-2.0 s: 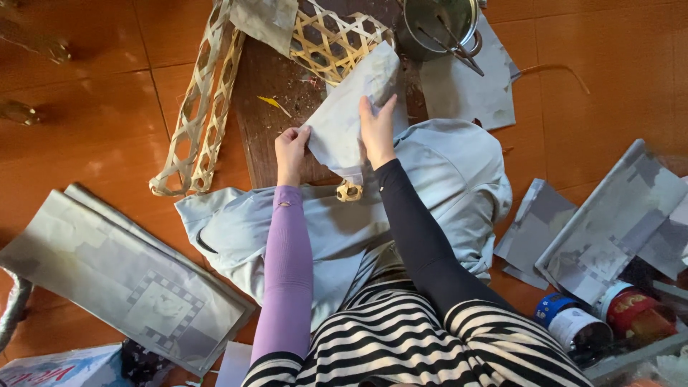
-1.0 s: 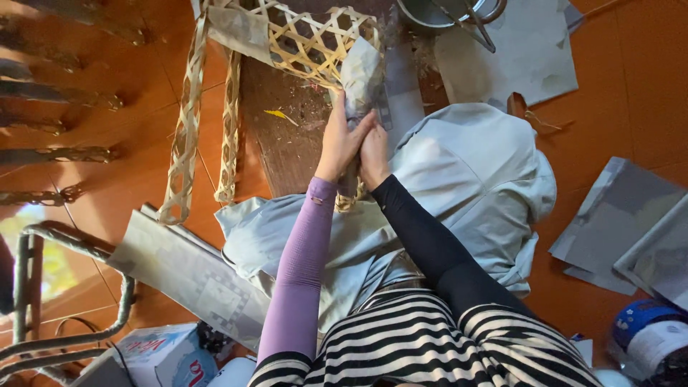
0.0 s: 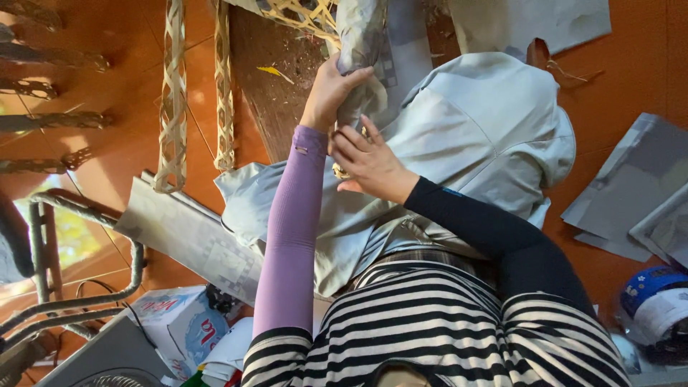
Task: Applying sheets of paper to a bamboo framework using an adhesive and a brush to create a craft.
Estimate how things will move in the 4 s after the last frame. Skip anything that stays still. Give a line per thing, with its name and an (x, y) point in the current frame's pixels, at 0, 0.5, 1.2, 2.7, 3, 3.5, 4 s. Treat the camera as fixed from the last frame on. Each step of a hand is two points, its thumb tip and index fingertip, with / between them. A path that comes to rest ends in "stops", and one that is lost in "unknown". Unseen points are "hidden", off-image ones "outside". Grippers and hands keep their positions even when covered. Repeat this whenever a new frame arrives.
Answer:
woven bamboo animal frame: (296, 11) (284, 0) outside outside outside outside outside
gray paper sheet: (360, 54) (355, 45) (358, 49) (354, 50) (360, 51) (359, 39) (347, 50)
stick glue brush: hidden hidden outside (448, 87) (448, 74) (445, 63) outside
left hand: (369, 69)/(363, 55) (368, 67)/(364, 53) (365, 67)/(371, 62) (347, 63)/(367, 55) (344, 69)/(375, 67) (377, 76)/(333, 31) (338, 64)/(314, 43)
right hand: (341, 186)/(334, 147) (352, 176)/(351, 169) outside (472, 147)/(464, 124) (469, 122)/(480, 99) (466, 112)/(473, 90) (487, 5)/outside

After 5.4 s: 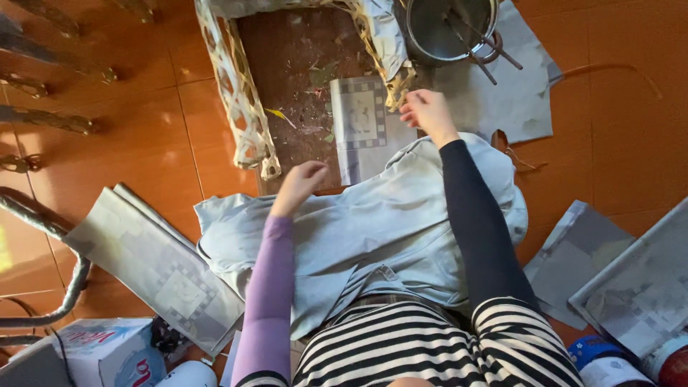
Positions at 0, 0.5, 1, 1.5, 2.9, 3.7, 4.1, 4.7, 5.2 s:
stick glue brush: (473, 54) (472, 33) (411, 67) (429, 71) (431, 80) (322, 110) (322, 163) (343, 166) (272, 113)
gray paper sheet with checkered print: (371, 127) (371, 121) (356, 123) (355, 124) (326, 112) (328, 106) (326, 109) (324, 111) (304, 102)
left hand: (325, 171)/(325, 166) (339, 163)/(330, 160) (350, 168)/(327, 160) (351, 158)/(329, 151) (317, 147)/(306, 137) (325, 149)/(317, 152) (311, 142)/(320, 145) (311, 147)/(318, 141) (298, 148)/(301, 147)
right hand: (412, 93)/(404, 96) (466, 39)/(468, 25) (416, 101)/(411, 97) (427, 102)/(422, 102) (427, 102)/(421, 97) (342, 133)/(331, 107) (359, 198)/(344, 171) (373, 188)/(371, 175) (296, 137)/(297, 127)

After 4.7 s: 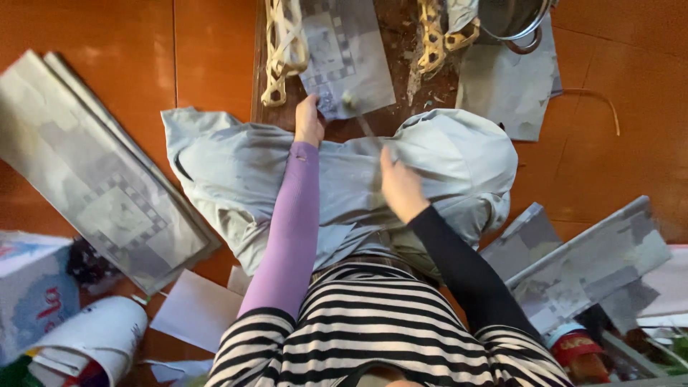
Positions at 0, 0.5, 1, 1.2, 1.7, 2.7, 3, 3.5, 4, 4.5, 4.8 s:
stick glue brush: (365, 127) (297, 37) (365, 107) (382, 110) (359, 44) (474, 8) (483, 14) (477, 29) (482, 7) hidden hidden
gray paper sheet with checkered print: (344, 56) (324, 36) (324, 47) (328, 53) (316, 50) (326, 45) (329, 48) (324, 51) (329, 43) (332, 37) (328, 47)
metal glue pot: (512, 13) (512, 13) (512, 13) (512, 13) (512, 13) (512, 13) (512, 13) (512, 13) outside outside outside
left hand: (316, 93)/(326, 89) (301, 89)/(304, 89) (304, 93)/(311, 90) (307, 96)/(312, 95) (303, 96)/(307, 92) (308, 90)/(311, 90) (307, 93)/(309, 92) (307, 107)/(311, 101) (310, 101)/(314, 95) (319, 91)/(324, 94) (337, 77)/(344, 85)
right hand: (394, 160)/(395, 145) (319, 77)/(322, 65) (397, 147)/(394, 127) (408, 138)/(409, 135) (373, 85)/(374, 83) (482, 33)/(471, 36) (513, 27)/(502, 28) (494, 35)/(486, 36) (517, 37)/(510, 25) (488, 54)/(476, 55) (360, 108)/(348, 81)

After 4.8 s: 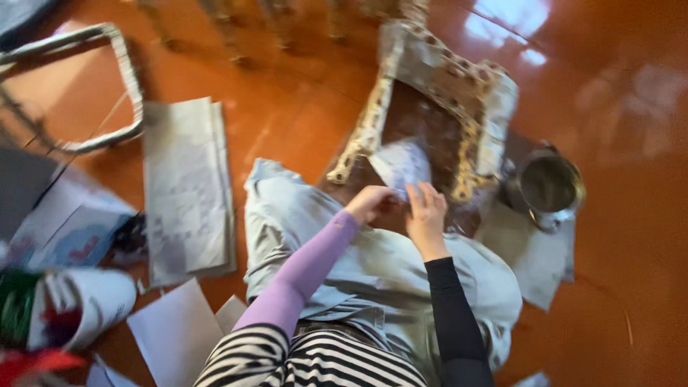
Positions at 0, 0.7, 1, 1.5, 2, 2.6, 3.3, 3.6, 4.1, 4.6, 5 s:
woven bamboo animal frame: (446, 73) (450, 73) (462, 73) (482, 81) (473, 65) (469, 44) (518, 73) (441, 87) (469, 97) stops
gray paper sheet with checkered print: (402, 167) (467, 201) (472, 195) (475, 207) (447, 181) (445, 168) (503, 252) (501, 233) (480, 278) (440, 231) (453, 196)
left hand: (397, 190)/(399, 197) (371, 118)/(371, 113) (399, 141)/(399, 118) (387, 143)/(395, 119) (371, 131)/(376, 106) (360, 114)/(367, 89) (405, 232)/(400, 184) (410, 230)/(393, 193) (377, 179)/(376, 165) (400, 194)/(402, 173) (416, 160)/(418, 140)
right hand: (408, 211)/(409, 189) (508, 195)/(508, 183) (518, 194)/(518, 189) (494, 211)/(493, 209) (472, 198)/(473, 194) (461, 184)/(458, 176) (551, 281)/(547, 276) (545, 254)/(544, 246) (532, 253)/(508, 238) (421, 172)/(422, 173) (410, 119)/(427, 118)

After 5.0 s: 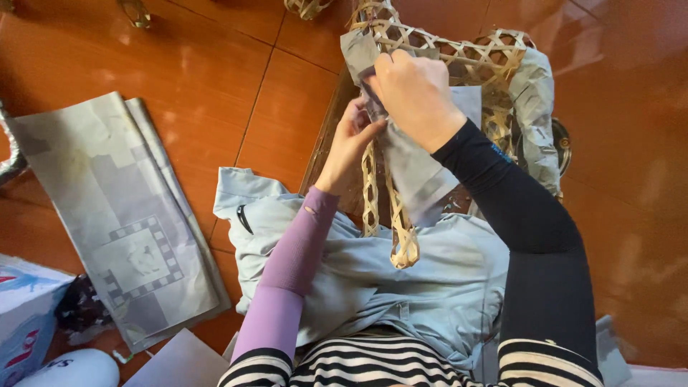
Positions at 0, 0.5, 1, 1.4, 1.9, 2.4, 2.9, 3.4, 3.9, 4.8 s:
woven bamboo animal frame: (457, 62) (457, 62) (457, 62) (457, 62) (457, 62) (457, 62) (418, 36) (429, 33) (430, 41) (441, 63)
gray paper sheet with checkered print: (425, 156) (407, 142) (373, 148) (372, 142) (362, 143) (359, 142) (366, 126) (373, 137) (375, 130) (355, 99)
left hand: (380, 123)/(376, 99) (364, 138)/(366, 130) (331, 127)/(337, 143) (333, 130)/(338, 143) (331, 131)/(333, 146) (327, 112)/(326, 97) (376, 115)/(357, 82) (369, 115)/(355, 79) (370, 112)/(352, 78) (362, 140)/(372, 137)
right hand: (370, 78)/(388, 75) (400, 46)/(416, 44) (385, 62)/(399, 72) (387, 51)/(407, 58) (363, 97)/(380, 64) (359, 106)/(385, 66) (366, 146)/(383, 114) (375, 79)/(379, 58) (403, 146)/(372, 132) (343, 132)/(350, 112)

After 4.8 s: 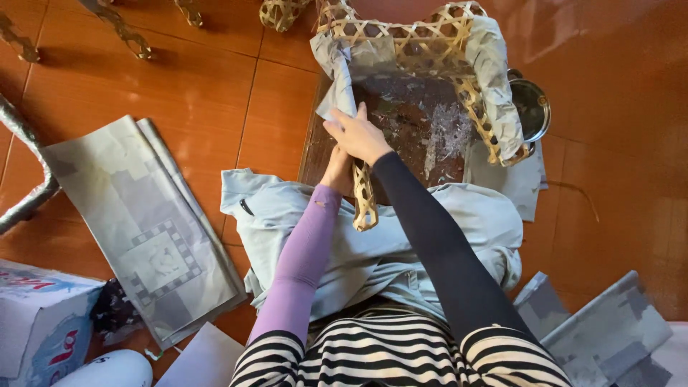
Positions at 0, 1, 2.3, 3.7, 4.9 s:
woven bamboo animal frame: (406, 45) (402, 55) outside outside outside
gray paper sheet with checkered print: (340, 95) (347, 112) (356, 85) stops
gray paper sheet with pale patches: (541, 304) (541, 304) (541, 304) (588, 276) (383, 139)
left hand: (352, 133)/(363, 129) (337, 92)/(348, 99) (373, 148)/(367, 113) (396, 230)/(400, 219) (351, 170)/(348, 156)
right hand: (330, 128)/(336, 108) (345, 169)/(343, 141) (416, 175)/(417, 169) (557, 280)/(552, 283) (519, 136)/(516, 138)

